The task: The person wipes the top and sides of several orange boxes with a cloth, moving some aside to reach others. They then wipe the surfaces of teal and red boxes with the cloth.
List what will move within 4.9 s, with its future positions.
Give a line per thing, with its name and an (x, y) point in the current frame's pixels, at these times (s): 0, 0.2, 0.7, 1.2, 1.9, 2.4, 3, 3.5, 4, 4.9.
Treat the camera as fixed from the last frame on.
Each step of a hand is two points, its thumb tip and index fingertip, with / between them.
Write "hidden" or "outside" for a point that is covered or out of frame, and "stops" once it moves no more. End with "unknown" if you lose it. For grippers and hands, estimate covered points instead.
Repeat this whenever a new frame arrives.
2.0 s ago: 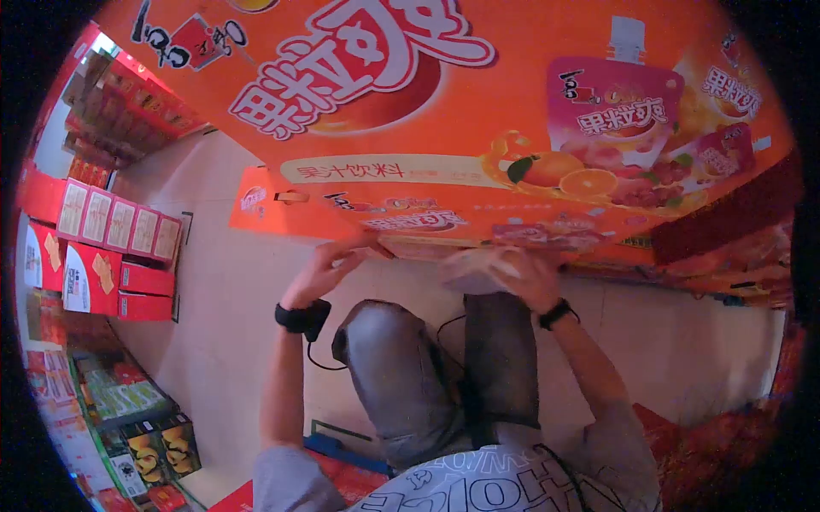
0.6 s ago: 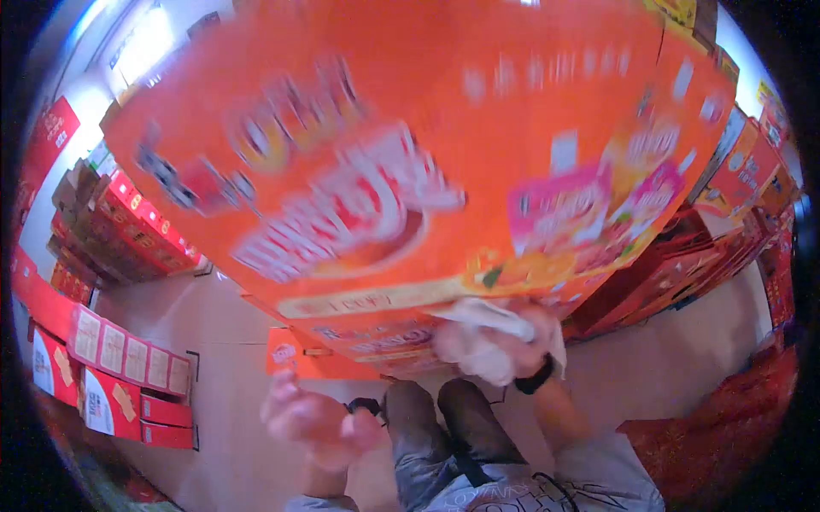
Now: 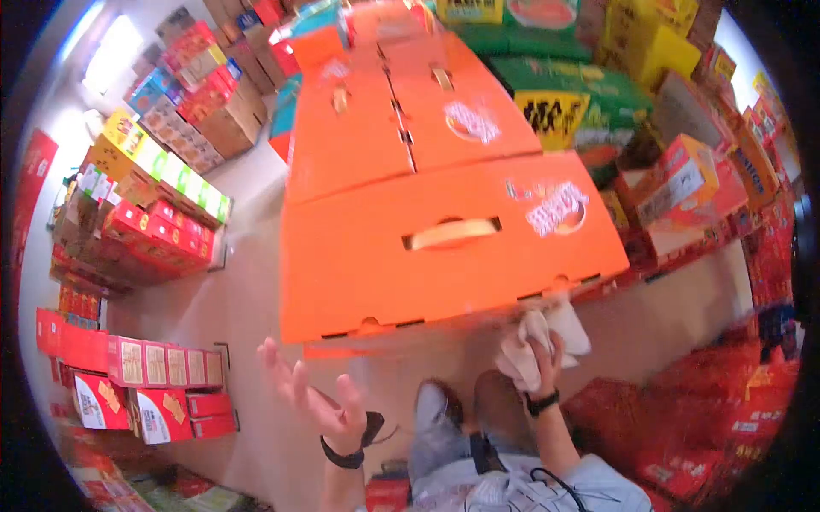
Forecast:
white cloth: (538, 343) (540, 347) (664, 251) (637, 182) (633, 205) (573, 324) (658, 181) (588, 134) (467, 226) (229, 305)
left hand: (335, 375)/(295, 361) (336, 392)/(327, 378) (543, 337)/(565, 316) (649, 354)/(625, 315) (456, 319)/(461, 293) (463, 293)/(469, 272) (690, 358)/(679, 226) (656, 312)/(597, 219) (563, 372)/(513, 245) (219, 345)/(194, 320)
right hand: (531, 349)/(538, 336) (550, 347)/(559, 334) (655, 252)/(660, 234) (642, 184)/(634, 149) (639, 177)/(638, 150) (570, 248)/(568, 241) (665, 187)/(656, 160) (599, 146)/(593, 73) (481, 108)/(435, 41) (251, 344)/(236, 304)

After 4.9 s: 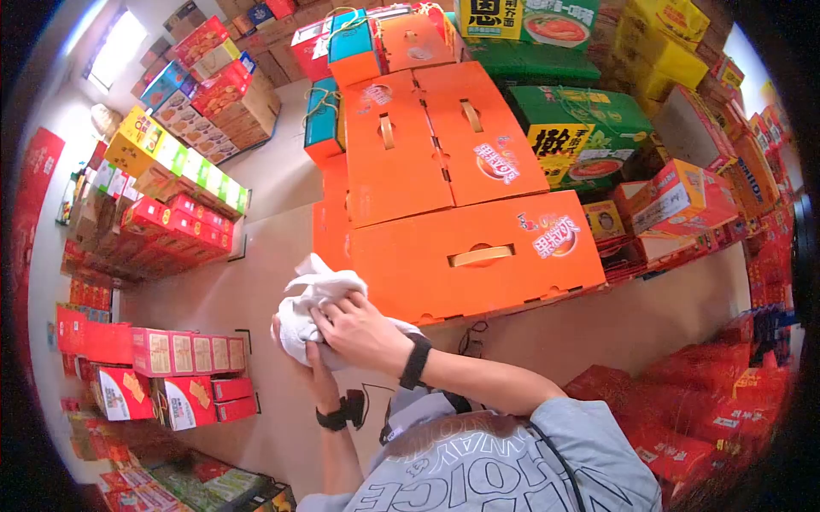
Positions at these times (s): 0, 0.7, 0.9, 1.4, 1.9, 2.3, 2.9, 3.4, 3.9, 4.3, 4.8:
white cloth: (314, 307) (356, 306) (361, 319) (337, 234) (346, 269) (331, 231) (293, 252) (270, 250) (345, 187) (323, 157) (339, 190)
left hand: (307, 338)/(279, 320) (360, 301)/(359, 279) (363, 311)/(367, 293) (340, 229)/(335, 199) (345, 277)/(355, 257) (320, 227)/(328, 212) (269, 279)/(287, 271) (253, 230)/(259, 230) (314, 189)/(325, 175) (307, 157)/(315, 149) (332, 197)/(344, 194)
right hand: (334, 336)/(321, 306) (345, 304)/(349, 272) (346, 300)/(348, 273) (341, 299)/(349, 271) (353, 300)/(351, 274) (335, 303)/(336, 281) (290, 267)/(308, 259) (268, 261)/(273, 255) (337, 190)/(351, 184) (333, 150)/(344, 146) (342, 217)/(354, 212)

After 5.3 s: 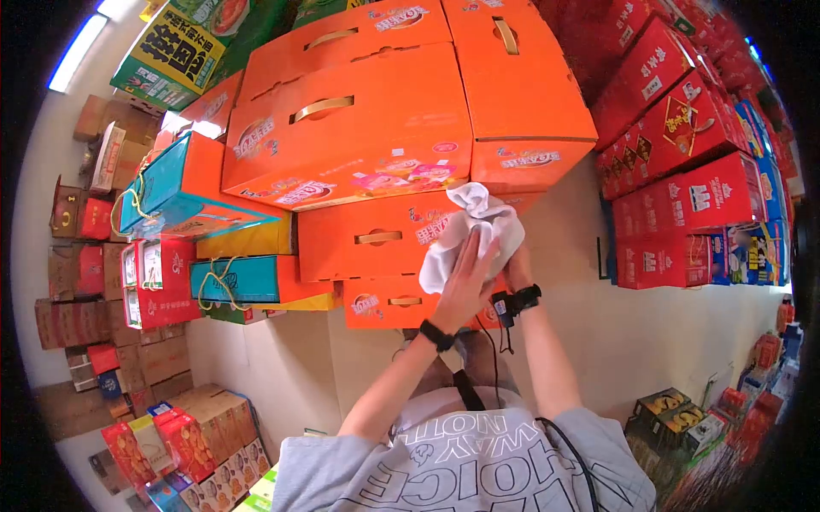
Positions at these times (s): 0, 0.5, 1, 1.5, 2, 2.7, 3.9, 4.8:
white cloth: (474, 236) (464, 243) (471, 287) (473, 290) (339, 296) (385, 293) (392, 311) (462, 288)
left hand: (493, 280)/(499, 241) (496, 269)/(492, 252) (487, 298)/(488, 290) (450, 284)/(445, 278) (324, 306)/(317, 296) (372, 292)/(377, 284) (378, 316)/(359, 302) (463, 317)/(463, 303)
right hand: (508, 226)/(496, 216) (491, 237)/(486, 231) (479, 272)/(478, 269) (462, 298)/(465, 288) (339, 309)/(340, 302) (377, 299)/(383, 292) (430, 315)/(436, 293) (476, 311)/(480, 302)

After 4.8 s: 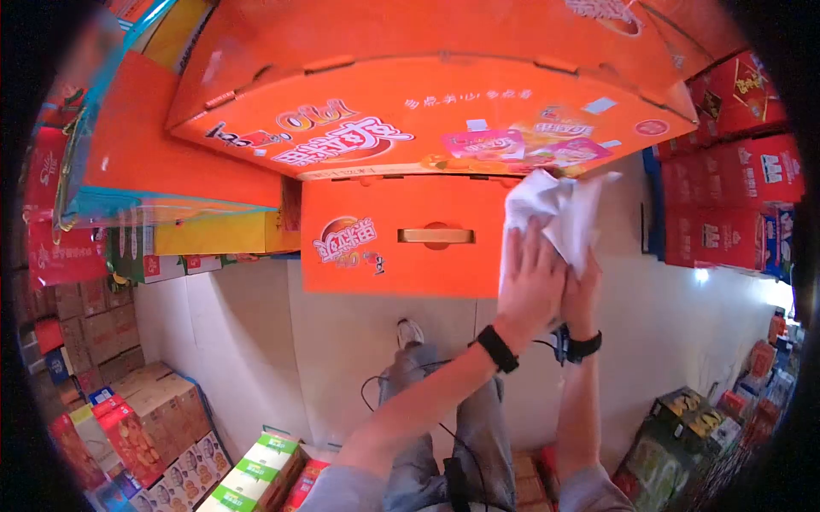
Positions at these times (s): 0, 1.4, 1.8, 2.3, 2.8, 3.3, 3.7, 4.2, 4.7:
white cloth: (551, 220) (349, 289) (336, 301) (406, 301) (506, 294) (477, 284) (474, 288) (392, 286) (420, 286)
left hand: (559, 278)/(558, 249) (351, 283)/(331, 267) (311, 281)/(304, 267) (358, 305)/(350, 290) (480, 327)/(502, 315) (454, 298)/(464, 285) (437, 307)/(446, 289) (389, 290)/(390, 276) (373, 299)/(352, 279)
right hand: (573, 268)/(576, 252) (377, 307)/(364, 295) (362, 339)/(339, 330) (430, 309)/(421, 299) (476, 333)/(487, 303) (475, 303)/(475, 289) (466, 316)/(471, 299) (403, 300)/(389, 296) (458, 301)/(459, 293)

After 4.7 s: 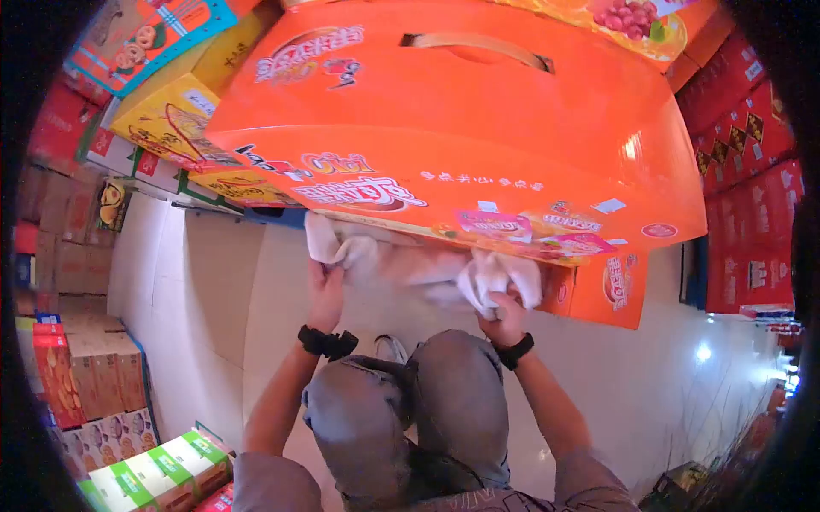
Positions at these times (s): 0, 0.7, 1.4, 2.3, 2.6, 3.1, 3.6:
white cloth: (420, 266) (448, 285) (435, 277) (424, 275) (434, 281) (441, 275) (474, 270)
left hand: (343, 267)/(321, 232) (395, 284)/(399, 265) (428, 278)/(431, 261) (396, 296)/(405, 263) (427, 271)/(436, 249) (408, 295)/(416, 280) (455, 276)/(465, 254)
right hand: (472, 306)/(478, 289) (480, 304)/(490, 285) (454, 293)/(456, 274) (445, 300)/(437, 285) (454, 291)/(448, 269) (461, 293)/(462, 274) (484, 287)/(496, 276)

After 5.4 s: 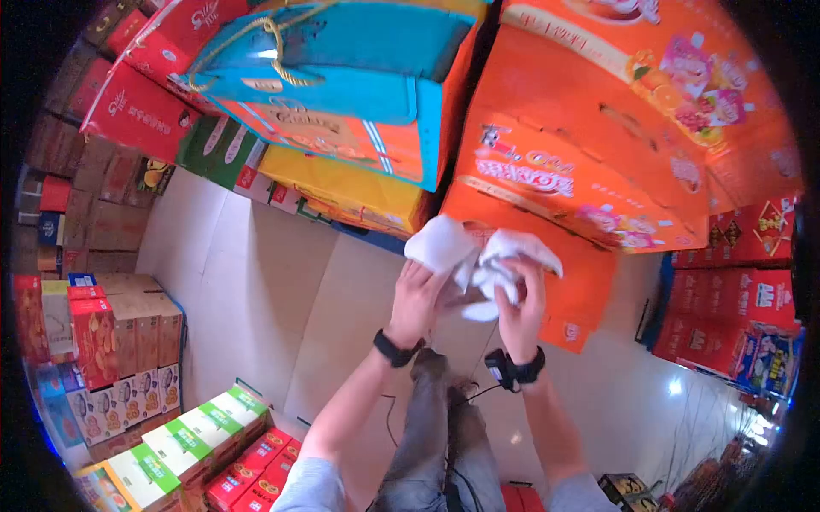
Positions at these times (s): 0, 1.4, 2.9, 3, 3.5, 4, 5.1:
white cloth: (477, 262) (330, 23) (245, 57) (299, 66) (403, 148) (382, 207) (263, 146)
left hand: (446, 285)/(451, 261) (261, 79)/(259, 23) (227, 138)/(220, 84) (267, 164)/(282, 110) (359, 197)/(391, 180) (349, 213)/(370, 204) (245, 124)/(258, 129)
right hand: (498, 288)/(506, 268) (409, 6)/outside (246, 70)/(232, 28) (346, 49)/outside (486, 99)/(486, 95) (438, 190)/(472, 186) (284, 167)/(298, 140)

